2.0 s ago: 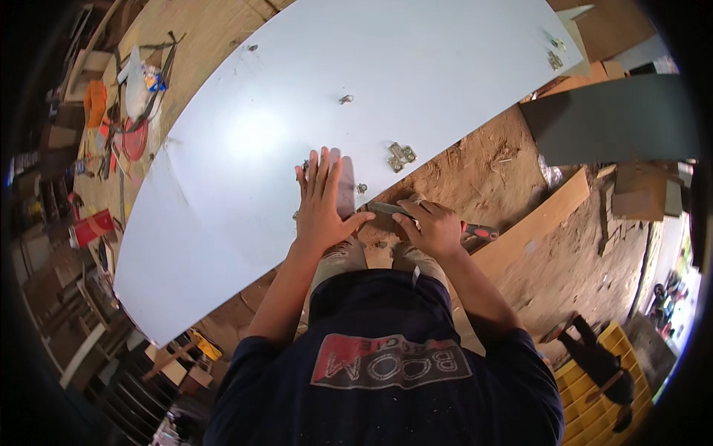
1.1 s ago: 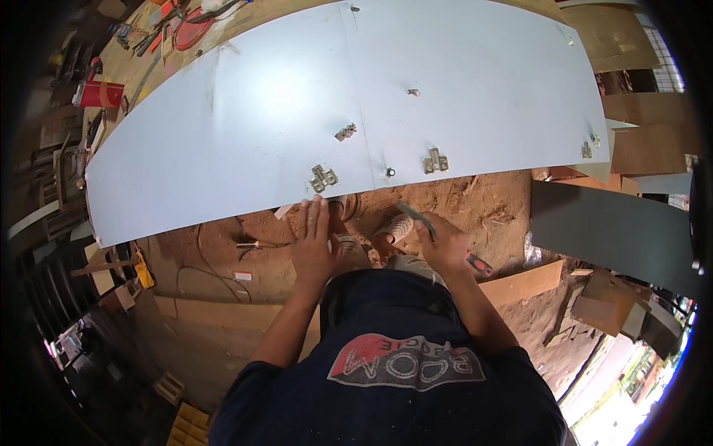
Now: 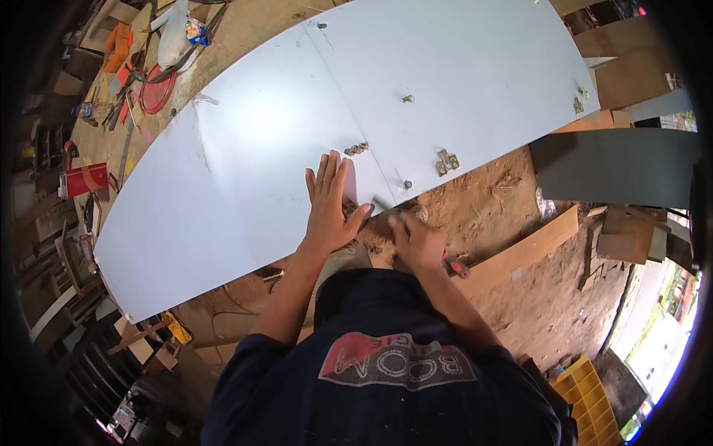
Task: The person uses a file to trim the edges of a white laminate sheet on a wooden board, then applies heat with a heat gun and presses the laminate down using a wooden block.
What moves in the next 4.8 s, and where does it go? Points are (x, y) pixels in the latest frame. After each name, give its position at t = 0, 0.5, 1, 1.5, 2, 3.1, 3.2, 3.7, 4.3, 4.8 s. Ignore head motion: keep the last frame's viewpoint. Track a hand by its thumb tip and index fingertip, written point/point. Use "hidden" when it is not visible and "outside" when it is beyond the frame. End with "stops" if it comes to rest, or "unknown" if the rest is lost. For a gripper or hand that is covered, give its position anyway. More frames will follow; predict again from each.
metal file with red and black handle: (422, 236) (445, 232) (462, 211) (460, 215) (466, 211) (489, 199) (490, 196) (507, 199) (517, 212) (461, 225)
left hand: (368, 203)/(344, 158) (398, 211)/(379, 158) (425, 197)/(421, 149) (424, 196)/(417, 148) (427, 185)/(421, 146) (447, 185)/(420, 143) (448, 182)/(421, 143) (444, 188)/(415, 151) (484, 214)/(493, 181) (407, 163)/(402, 137)
right hand: (394, 221)/(401, 220) (420, 216)/(427, 208) (433, 202)/(438, 194) (430, 203)/(436, 198) (439, 197)/(445, 194) (460, 195)/(463, 186) (461, 190)/(464, 181) (484, 188)/(484, 181) (512, 206)/(512, 203) (437, 204)/(442, 206)

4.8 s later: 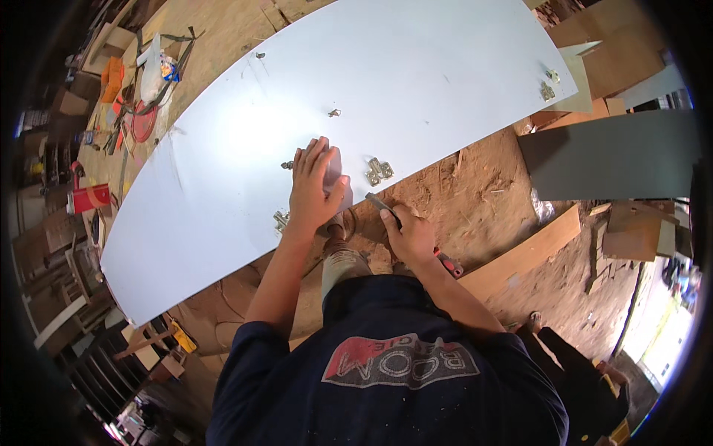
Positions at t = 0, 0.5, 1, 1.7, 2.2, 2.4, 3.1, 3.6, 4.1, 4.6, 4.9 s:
metal file with red and black handle: (413, 233) (406, 236) (413, 214) (412, 214) (416, 205) (422, 190) (486, 215) (499, 201) (486, 201) (460, 191) (436, 184)
left hand: (342, 175)/(334, 150) (347, 183)/(344, 156) (346, 179)/(344, 153) (347, 181)/(346, 154) (344, 180)/(343, 154) (344, 178)/(342, 151) (384, 230)/(377, 195) (400, 183)/(405, 169) (301, 231)/(302, 226) (308, 249)/(299, 234) (250, 282)/(233, 270)
right hand: (385, 213)/(394, 215) (401, 208)/(407, 214) (409, 196)/(411, 208) (408, 188)/(410, 199) (412, 180)/(413, 189) (415, 171)/(414, 179) (484, 206)/(478, 217) (496, 197)/(492, 209) (484, 197)/(481, 209) (454, 188)/(456, 200) (427, 183)/(434, 192)

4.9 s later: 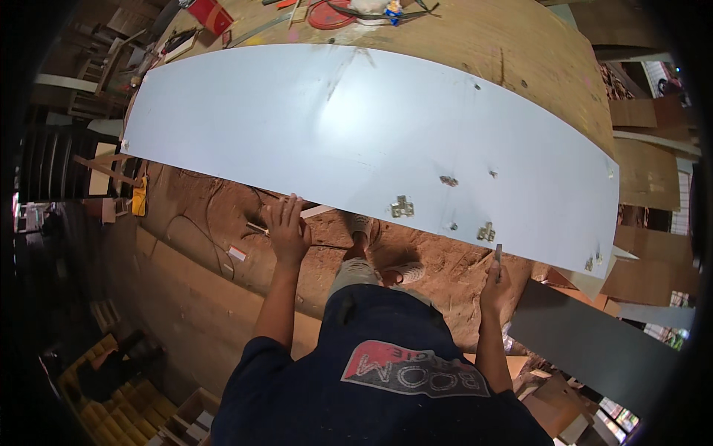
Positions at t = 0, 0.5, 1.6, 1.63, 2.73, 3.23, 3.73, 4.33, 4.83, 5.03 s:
metal file with red and black handle: (498, 268) (418, 259) (368, 239) (368, 233) (386, 223) (381, 206) (395, 266) (242, 162) (221, 113) (221, 113)
left hand: (299, 220)/(299, 198) (247, 199)/(242, 185) (344, 212)/(348, 191) (345, 208)/(349, 186) (365, 200)/(370, 171) (354, 192)/(352, 159) (236, 190)/(222, 167) (180, 214)/(178, 208) (227, 310)/(229, 313) (208, 287)/(209, 290)
right hand: (496, 263)/(489, 271) (417, 258)/(418, 264) (373, 259)/(378, 255) (374, 255)/(378, 251) (388, 244)/(395, 244) (386, 230)/(393, 222) (395, 288)/(399, 287) (260, 183)/(267, 176) (197, 156)/(203, 129) (160, 164)/(166, 138)

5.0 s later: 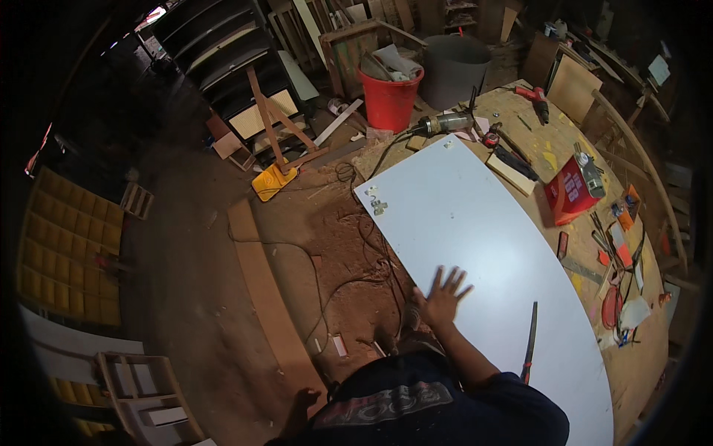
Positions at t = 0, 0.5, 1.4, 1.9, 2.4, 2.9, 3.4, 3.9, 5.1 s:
metal file with red and black handle: (531, 343) (531, 343) (531, 343) (531, 343) (531, 343) (531, 343) (531, 343) (530, 328) (518, 234)
left hand: (324, 393)/(317, 390) (311, 287)/(305, 282) (365, 201)/(362, 203) (356, 196)/(354, 197) (351, 189)/(350, 191) (353, 191)/(352, 187) (352, 195)/(349, 186) (360, 200)/(357, 197) (463, 368)/(493, 349)
right hand: (414, 290)/(441, 268) (366, 217)/(380, 198) (375, 235)/(387, 213) (383, 245)/(394, 220) (390, 257)/(405, 232) (419, 279)/(444, 270) (490, 379)/(507, 391) (517, 353)/(529, 351) (513, 377)/(531, 391)

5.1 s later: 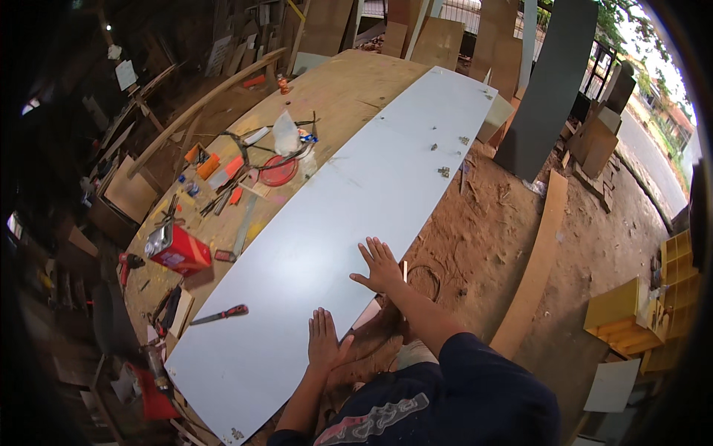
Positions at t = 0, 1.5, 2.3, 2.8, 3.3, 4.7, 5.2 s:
long white laminated board with hinges: (340, 234) (340, 234) (340, 234) (340, 234) (340, 234) (340, 234) (434, 108)
left hand: (352, 336)/(326, 312) (421, 161)/(396, 144) (484, 107)/(470, 98) (459, 95)/(450, 93) (479, 85)/(462, 80) (496, 103)/(492, 106) (491, 111)/(490, 118)
right hand: (352, 274)/(365, 241) (432, 127)/(432, 116) (521, 144)/(521, 141) (526, 140)/(525, 138) (529, 135)/(528, 134) (460, 85)/(455, 86) (431, 85)/(421, 82)

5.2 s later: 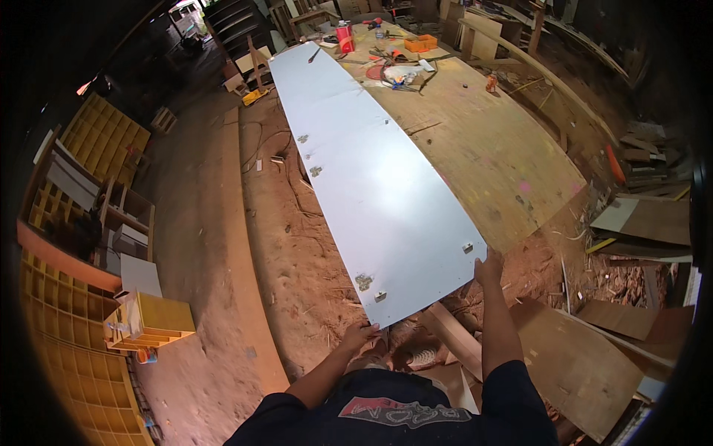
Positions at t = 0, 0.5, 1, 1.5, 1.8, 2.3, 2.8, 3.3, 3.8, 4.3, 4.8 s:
metal file with red and black handle: (314, 54) (314, 54) (314, 54) (314, 54) (314, 54) (314, 54) (314, 54) (314, 54) (314, 54) (313, 55) (301, 83)
long white laminated board with hinges: (340, 128) (341, 130) (348, 144) (344, 127) (338, 132) (350, 128) stops
left hand: (377, 324)/(377, 324) (376, 329)/(378, 325) (379, 328)/(377, 324) (368, 342)/(378, 319) (357, 338)/(377, 328) (306, 277)/(315, 266) (280, 203)/(283, 196) (305, 117)/(303, 105) (317, 72)/(308, 66) (312, 68)/(310, 69) (292, 98)/(295, 101)
right hand: (477, 259)/(488, 246) (480, 261)/(491, 243) (483, 260)/(494, 244) (481, 262)/(493, 246) (482, 265)/(496, 253) (423, 261)/(456, 262) (376, 181)/(407, 179) (323, 121)/(344, 111) (317, 106)/(341, 99) (321, 103)/(345, 100) (308, 113)/(326, 110)

